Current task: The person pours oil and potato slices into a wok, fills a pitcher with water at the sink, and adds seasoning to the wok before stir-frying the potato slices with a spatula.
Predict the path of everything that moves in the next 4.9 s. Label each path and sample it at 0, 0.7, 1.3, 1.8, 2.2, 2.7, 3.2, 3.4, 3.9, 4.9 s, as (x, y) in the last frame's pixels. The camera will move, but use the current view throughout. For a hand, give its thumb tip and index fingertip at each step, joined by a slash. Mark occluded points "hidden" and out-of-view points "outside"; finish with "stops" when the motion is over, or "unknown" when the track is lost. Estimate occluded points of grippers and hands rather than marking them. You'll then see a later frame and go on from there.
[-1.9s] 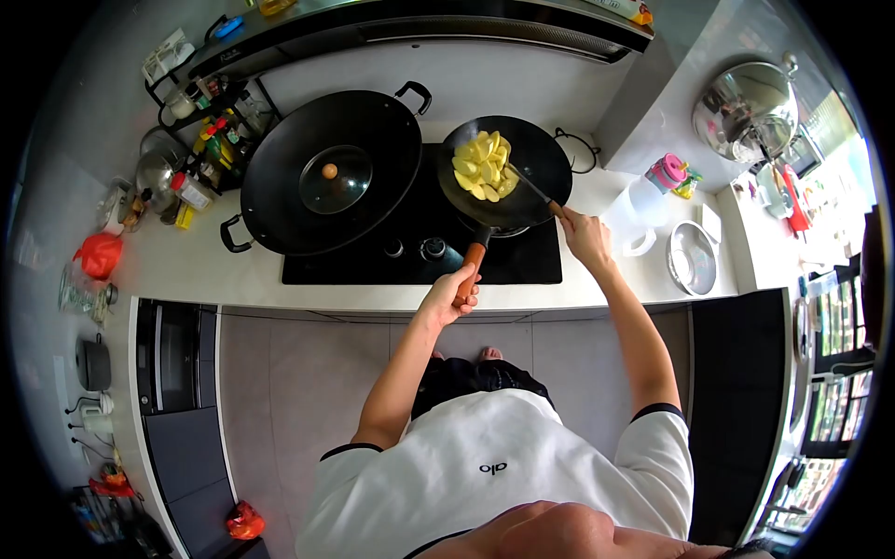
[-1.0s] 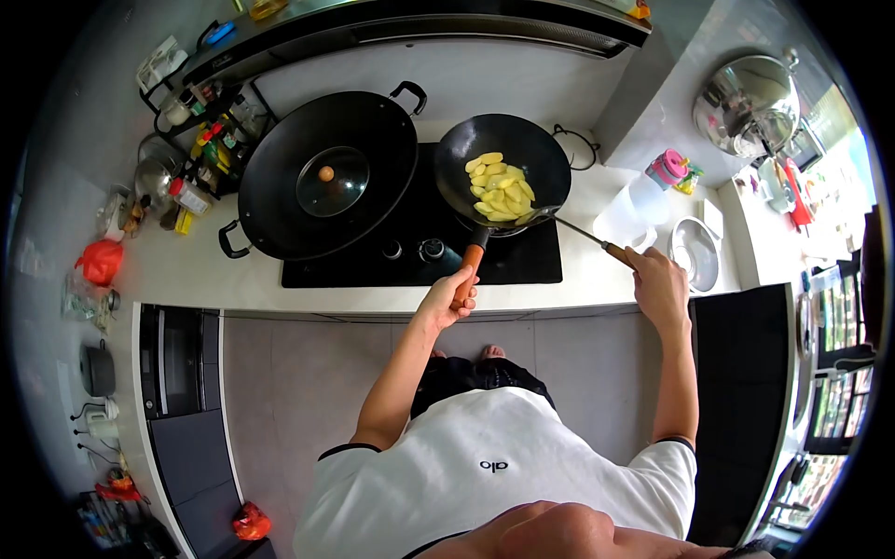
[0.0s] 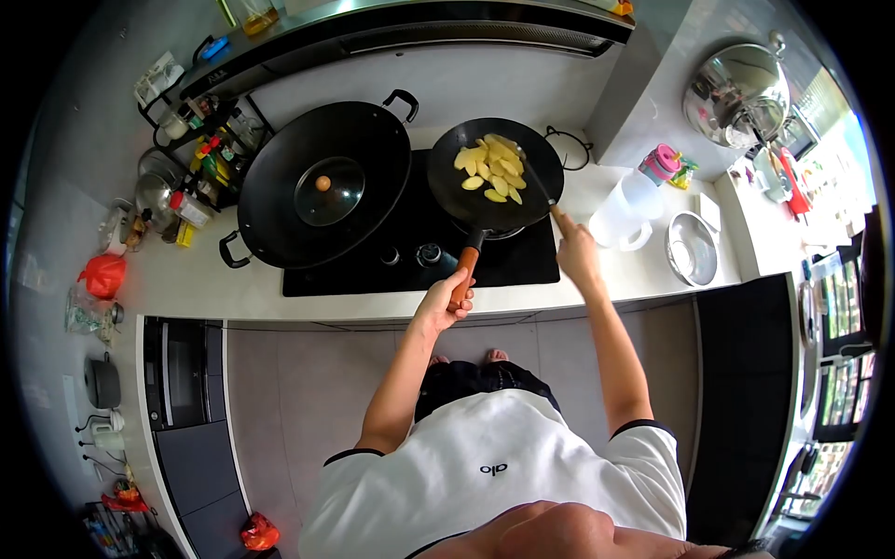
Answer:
metal spatula with wooden handle: (538, 186) (531, 193) (509, 215) (513, 188) (544, 209) (536, 205) (516, 223) (539, 224) (529, 216) (522, 221)
yellow potato slices: (491, 168) (469, 193) (464, 174) (487, 187) stops
right hand: (567, 242)/(565, 214) (564, 234)/(562, 230) (543, 240)/(538, 248) (552, 237)/(544, 213) (582, 249)/(562, 221) (575, 247)/(558, 220) (560, 267)/(543, 239) (583, 268)/(563, 238) (574, 259)/(558, 233) (572, 270)/(554, 244)

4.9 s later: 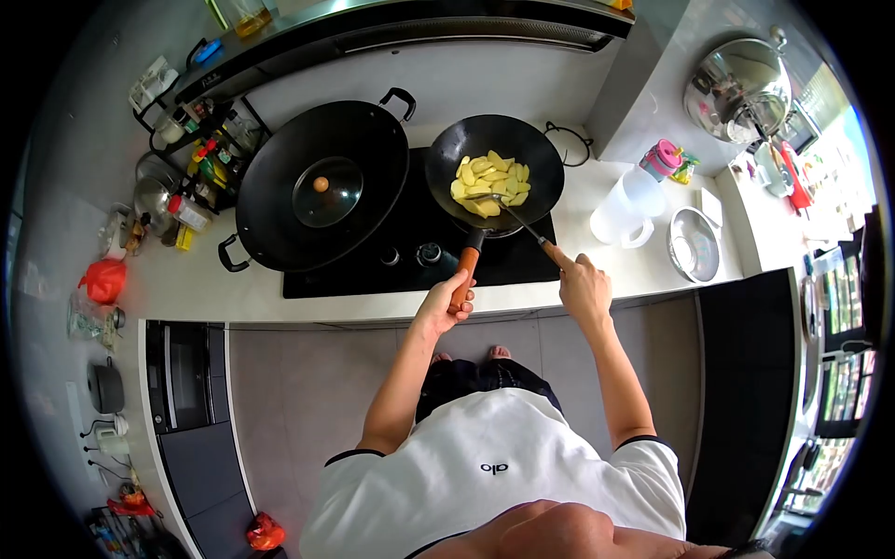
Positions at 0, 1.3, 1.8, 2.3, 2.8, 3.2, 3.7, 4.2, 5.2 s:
metal spatula with wooden handle: (522, 221) (549, 240) (535, 233) (518, 233) (521, 232) (506, 218) (559, 183) (520, 193) (522, 173)
yellow potato slices: (489, 183) (491, 187) (493, 185) (492, 185) (492, 185) (493, 185) (492, 186) (469, 185) (473, 188)
right hand: (573, 270)/(554, 243) (605, 294)/(584, 263) (578, 291)/(572, 263) (557, 285)/(553, 260) (560, 283)/(554, 257) (540, 270)/(538, 245) (581, 235)/(576, 210) (559, 222)/(556, 225) (563, 216)/(555, 199)

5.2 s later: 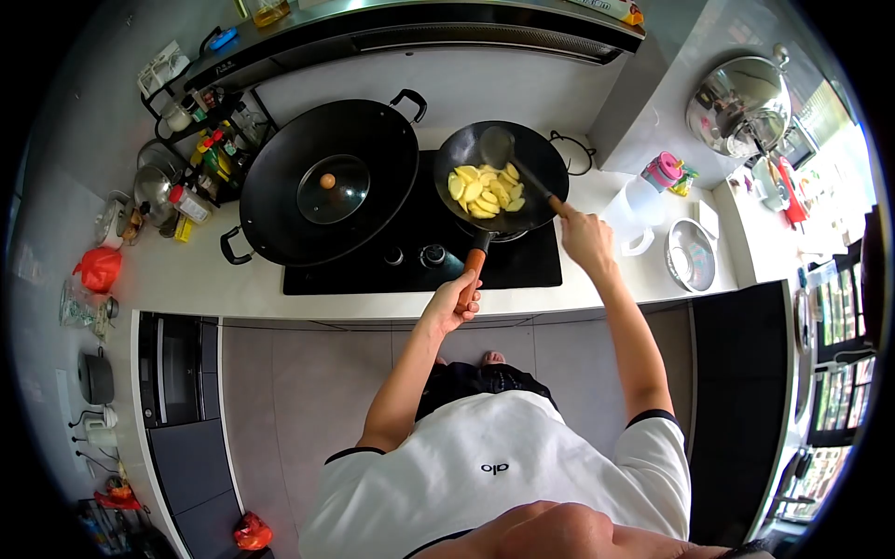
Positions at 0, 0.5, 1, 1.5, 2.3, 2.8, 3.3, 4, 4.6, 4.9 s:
metal spatula with wooden handle: (531, 177) (528, 214) (554, 185) (520, 209) (517, 215) (526, 189) (549, 232) (517, 216) (533, 195) (508, 191)
right hand: (570, 221)/(562, 204) (563, 238)/(560, 239) (591, 232)/(588, 222) (553, 233)/(552, 241) (554, 238)/(553, 244) (560, 236)/(560, 216) (600, 272)/(583, 246) (558, 266)/(552, 244) (564, 246)/(559, 224) (539, 242)/(538, 218)

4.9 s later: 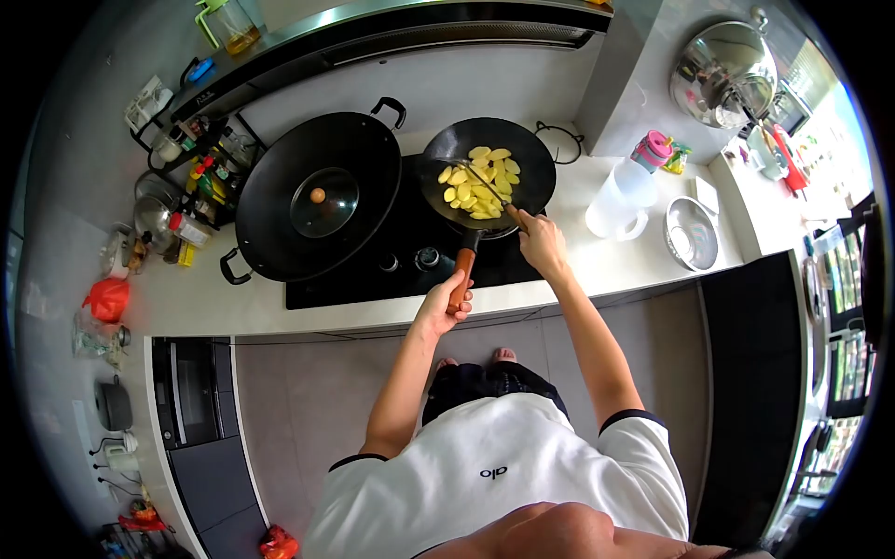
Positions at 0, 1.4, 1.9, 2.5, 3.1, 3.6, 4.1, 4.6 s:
metal spatula with wooden handle: (489, 187) (496, 191) (494, 190) (490, 188) (492, 190) (511, 207) (530, 209) (514, 195)
right hand: (526, 236)/(523, 212) (543, 231)/(529, 211) (541, 231)/(525, 210) (529, 232)/(522, 210) (526, 232)/(526, 211) (553, 251)/(547, 229) (563, 253)/(563, 245) (549, 229)/(546, 233)

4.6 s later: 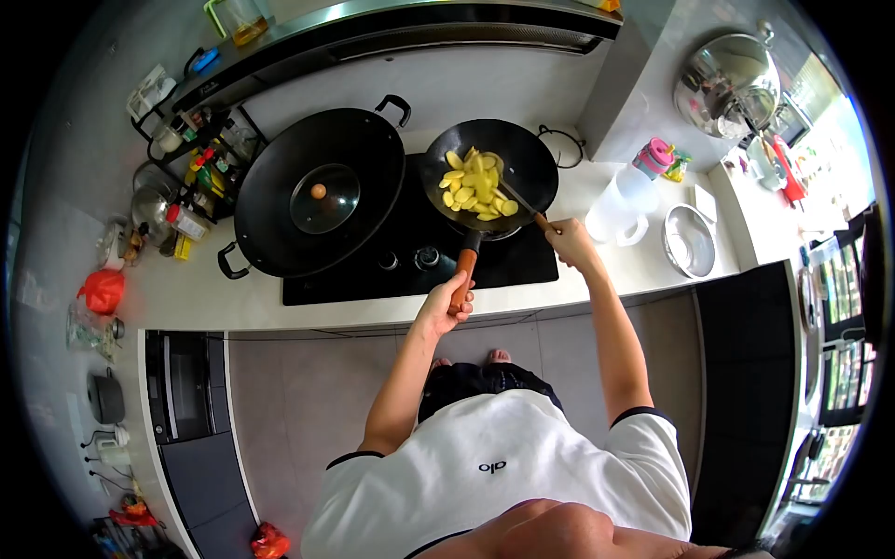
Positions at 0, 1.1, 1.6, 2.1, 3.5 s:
metal spatula with wooden handle: (517, 197) (541, 174) (514, 201) (524, 218) (532, 181)
yellow potato slices: (475, 184) (475, 183) (454, 189) (475, 188) (464, 190)
right hand: (552, 232)/(549, 236) (573, 211)/(576, 210) (562, 230)/(558, 227) (562, 227)/(577, 242) (573, 223)/(574, 218)

